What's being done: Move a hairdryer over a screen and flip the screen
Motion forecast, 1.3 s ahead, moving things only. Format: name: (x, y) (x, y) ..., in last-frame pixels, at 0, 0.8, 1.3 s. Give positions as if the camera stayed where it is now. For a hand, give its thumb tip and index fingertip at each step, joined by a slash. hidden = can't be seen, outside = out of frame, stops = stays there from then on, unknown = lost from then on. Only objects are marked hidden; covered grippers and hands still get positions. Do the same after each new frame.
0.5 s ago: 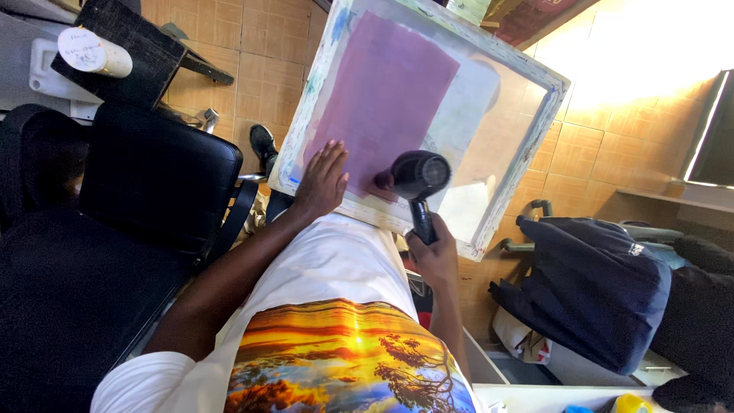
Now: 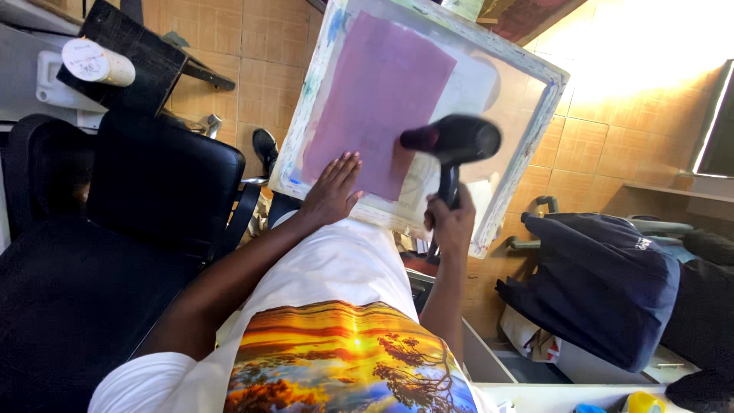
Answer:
black hairdryer: (454, 142) (415, 109) (721, 292)
framed printing screen with pink patch: (419, 120) (411, 123) (619, 101)
left hand: (363, 190)/(362, 163) (329, 194)/(345, 179) (384, 137)/(493, 81)
right hand: (430, 198)/(437, 190) (401, 179)/(410, 169) (574, 324)/(653, 311)

